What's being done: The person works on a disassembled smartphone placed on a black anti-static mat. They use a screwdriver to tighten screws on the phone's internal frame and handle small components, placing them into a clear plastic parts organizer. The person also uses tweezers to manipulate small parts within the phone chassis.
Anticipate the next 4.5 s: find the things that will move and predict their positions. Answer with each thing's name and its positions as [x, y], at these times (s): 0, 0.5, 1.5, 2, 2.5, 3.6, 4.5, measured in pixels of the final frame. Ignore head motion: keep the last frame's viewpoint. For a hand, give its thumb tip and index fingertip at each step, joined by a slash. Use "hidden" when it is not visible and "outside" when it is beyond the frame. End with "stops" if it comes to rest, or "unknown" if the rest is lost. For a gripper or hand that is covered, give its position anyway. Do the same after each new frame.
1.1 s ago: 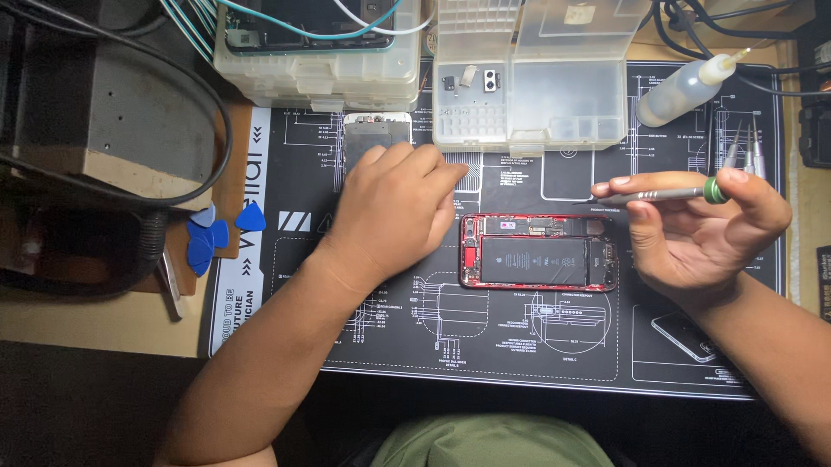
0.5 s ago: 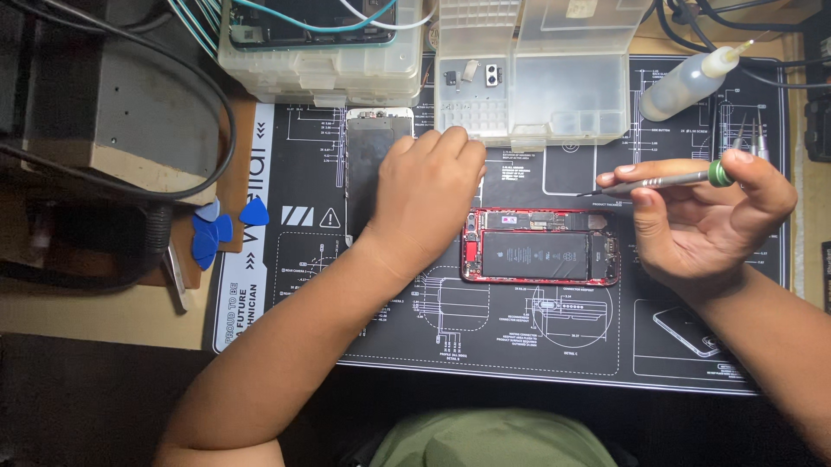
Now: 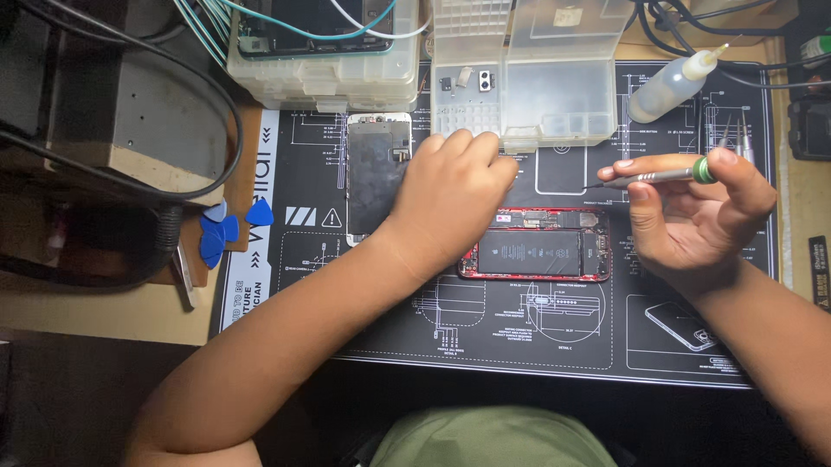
red opened smartphone chassis: [534, 244] [534, 244] [533, 245] [531, 244] [541, 244] [510, 270] [543, 266]
green-capped silver screwdriver: [653, 178] [655, 181] [646, 207] stops
long dark metal tweezers: [701, 127] [701, 127] [701, 127] [701, 127] [714, 125] [623, 117] [608, 114]
left hand: [485, 174]/[485, 189] [500, 177]/[498, 190] [496, 295]/[484, 206] [490, 287]/[484, 211] [500, 234]/[502, 214] [504, 225]/[498, 206] [527, 230]/[528, 215]
right hand: [636, 187]/[708, 166] [638, 182]/[685, 153] [770, 170]/[778, 179] [686, 148]/[714, 158] [719, 170]/[735, 169] [676, 174]/[645, 185] [604, 192]/[616, 165]

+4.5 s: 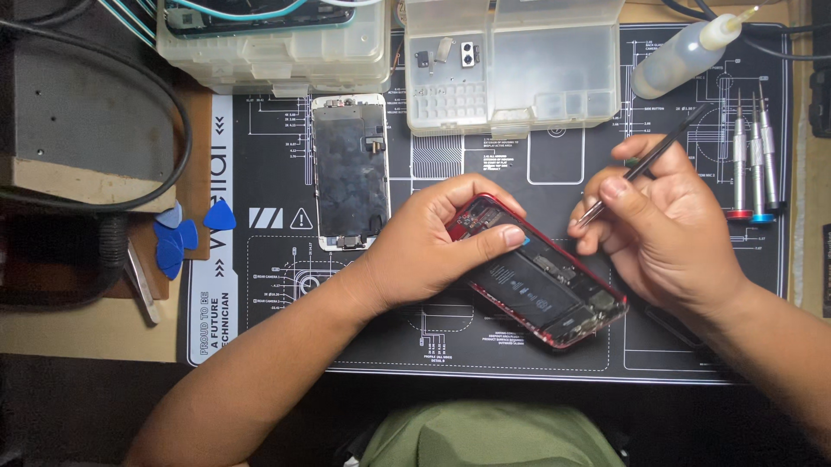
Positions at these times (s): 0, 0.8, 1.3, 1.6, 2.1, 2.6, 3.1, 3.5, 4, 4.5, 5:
red opened smartphone chassis: [536, 271] [555, 256] [542, 265] [539, 263] [541, 264] [539, 266] [539, 267] [534, 263] [532, 265] [533, 266] [534, 244]
long dark metal tweezers: [645, 163] [721, 154] [697, 157] [684, 155] [670, 154] [642, 154] [629, 154] [611, 160] [600, 153] [588, 157] [616, 171]
left hand: [518, 235]/[519, 217] [526, 258]/[512, 232] [532, 252]/[522, 230] [532, 243]/[522, 224] [532, 238]/[517, 222] [532, 239]/[515, 223] [529, 236]/[510, 223] [527, 227]/[510, 215] [526, 224]/[509, 212] [527, 226]/[509, 213] [508, 196]/[497, 194]
right hand: [606, 185]/[620, 154] [616, 212]/[661, 187] [599, 214]/[631, 198] [596, 209]/[628, 191] [587, 216]/[621, 192] [573, 213]/[609, 192] [565, 211]/[589, 194] [570, 196]/[590, 184] [558, 202]/[576, 191] [553, 204]/[569, 193] [616, 186]/[625, 181]

